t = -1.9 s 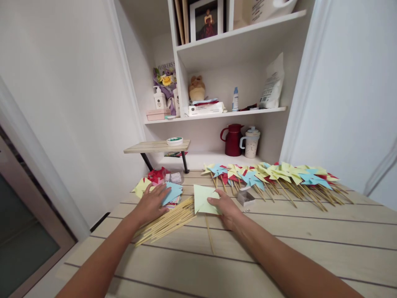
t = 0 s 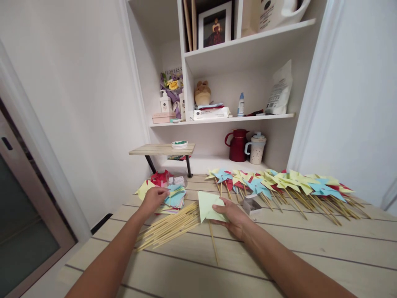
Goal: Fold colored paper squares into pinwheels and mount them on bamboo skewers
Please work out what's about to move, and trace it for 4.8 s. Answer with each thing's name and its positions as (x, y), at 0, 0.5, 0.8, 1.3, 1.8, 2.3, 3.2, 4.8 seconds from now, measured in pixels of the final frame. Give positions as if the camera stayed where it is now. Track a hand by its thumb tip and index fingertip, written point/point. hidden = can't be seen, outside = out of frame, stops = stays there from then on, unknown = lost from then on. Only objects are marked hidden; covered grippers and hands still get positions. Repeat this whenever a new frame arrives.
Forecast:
pale green paper square: (210, 206) (211, 206) (212, 206) (210, 207) (209, 209) (209, 209) (208, 212) (170, 210)
light blue paper square: (176, 195) (172, 195) (175, 192) (174, 193) (174, 197) (178, 194) (189, 189) (169, 193)
left hand: (169, 194)/(170, 199) (164, 193)/(164, 197) (173, 195)/(169, 202) (172, 196)/(166, 205) (163, 196)/(168, 196) (182, 201)/(180, 195) (184, 182)/(185, 187) (165, 187)/(161, 189)
right hand: (212, 206)/(213, 200) (212, 206)/(213, 200) (213, 207)/(214, 200) (212, 208)/(212, 201) (211, 208)/(211, 201) (211, 208)/(210, 201) (209, 210)/(210, 202) (189, 187)/(194, 191)

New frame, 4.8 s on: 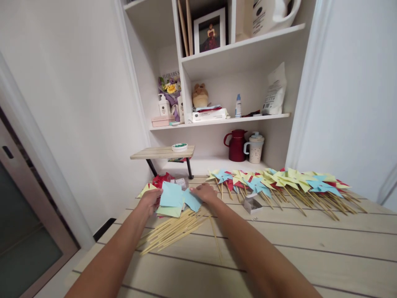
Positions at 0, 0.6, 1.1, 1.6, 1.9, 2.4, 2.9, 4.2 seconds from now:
light blue paper square: (171, 195) (174, 202) stops
light blue paper square: (192, 199) (197, 193) (202, 188) (245, 196) (245, 199) (229, 201) (231, 202) (227, 199)
left hand: (167, 190)/(163, 192) (167, 197)/(164, 188) (171, 209)/(173, 196) (215, 188)/(222, 190) (227, 196)/(225, 193) (227, 198)/(226, 198) (229, 201)/(228, 213) (220, 196)/(225, 195)

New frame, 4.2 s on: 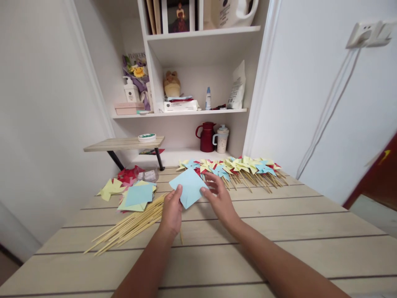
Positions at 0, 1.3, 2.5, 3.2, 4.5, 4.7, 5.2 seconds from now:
light blue paper square: (189, 187) (187, 185) (193, 184) (191, 184) (200, 194) (199, 198) (202, 185)
left hand: (183, 185)/(188, 183) (182, 184)/(187, 180) (194, 191)/(196, 189) (198, 194)/(197, 189) (195, 199)/(202, 202) (192, 201)/(201, 197) (194, 191)/(187, 178)
right hand: (203, 188)/(204, 176) (195, 199)/(192, 197) (202, 189)/(201, 193) (200, 192)/(201, 196) (201, 193)/(202, 172) (203, 193)/(198, 189) (203, 188)/(203, 188)

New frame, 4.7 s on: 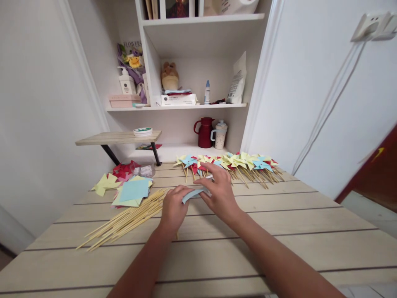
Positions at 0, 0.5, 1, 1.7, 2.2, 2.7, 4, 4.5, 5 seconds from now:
light blue paper square: (195, 193) (198, 181) (195, 182) (179, 181) (181, 183) (184, 184) (187, 180) stops
left hand: (188, 196)/(197, 192) (190, 186)/(183, 173) (192, 188)/(191, 186) (177, 182)/(177, 183) (179, 184)/(177, 185) (182, 185)/(180, 186) (186, 187)/(184, 188) stops
right hand: (200, 189)/(195, 184) (200, 184)/(199, 183) (197, 185)/(196, 184) (195, 193)/(197, 171) (199, 195)/(192, 182) (195, 195)/(191, 184) (193, 192)/(194, 194) (190, 193)/(191, 190) (192, 191)/(192, 195)

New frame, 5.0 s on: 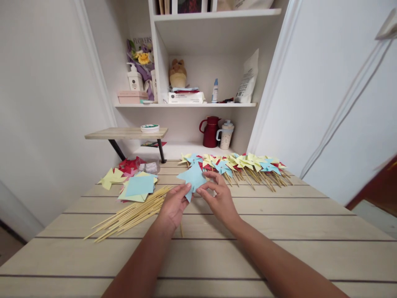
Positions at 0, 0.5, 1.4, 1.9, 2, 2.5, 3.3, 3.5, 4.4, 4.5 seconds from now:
light blue paper square: (194, 178) (194, 178) (193, 177) (195, 176) (195, 176) (196, 177) (204, 187) (207, 184) (203, 189) (203, 188)
left hand: (193, 185)/(190, 186) (197, 187)/(194, 186) (196, 185)/(194, 185) (198, 186)/(198, 186) (198, 186)/(198, 185) (198, 185)/(198, 184) (197, 187)/(199, 184) (191, 180)/(181, 167) (202, 187)/(201, 189) (202, 188)/(201, 188)
right hand: (199, 189)/(198, 193) (200, 188)/(200, 193) (198, 189)/(200, 193) (201, 187)/(201, 192) (202, 187)/(201, 192) (201, 187)/(203, 186) (203, 187)/(204, 190) (205, 183)/(204, 182) (201, 189)/(201, 187) (201, 188)/(202, 188)

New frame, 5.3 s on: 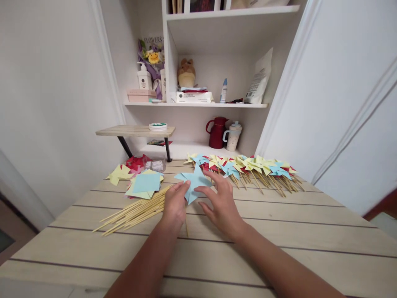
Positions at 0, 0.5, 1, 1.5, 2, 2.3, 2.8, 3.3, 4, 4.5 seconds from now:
light blue paper square: (195, 182) (198, 183) (197, 185) (199, 181) (202, 181) (202, 182) (201, 182) (205, 187) (208, 187) (207, 185)
left hand: (193, 181)/(190, 183) (196, 181)/(193, 183) (195, 182)/(192, 182) (199, 182)/(196, 183) (202, 184)/(200, 184) (204, 185)/(201, 185) (205, 185)/(203, 184) (204, 188)/(208, 189) (197, 180)/(186, 167) (209, 187)/(208, 190)
right hand: (203, 199)/(196, 191) (205, 191)/(204, 194) (201, 198)/(196, 196) (206, 189)/(206, 194) (207, 188)/(207, 192) (207, 189)/(208, 193) (207, 188)/(208, 190) (207, 189)/(207, 184) (210, 185)/(215, 192) (210, 185)/(216, 193)

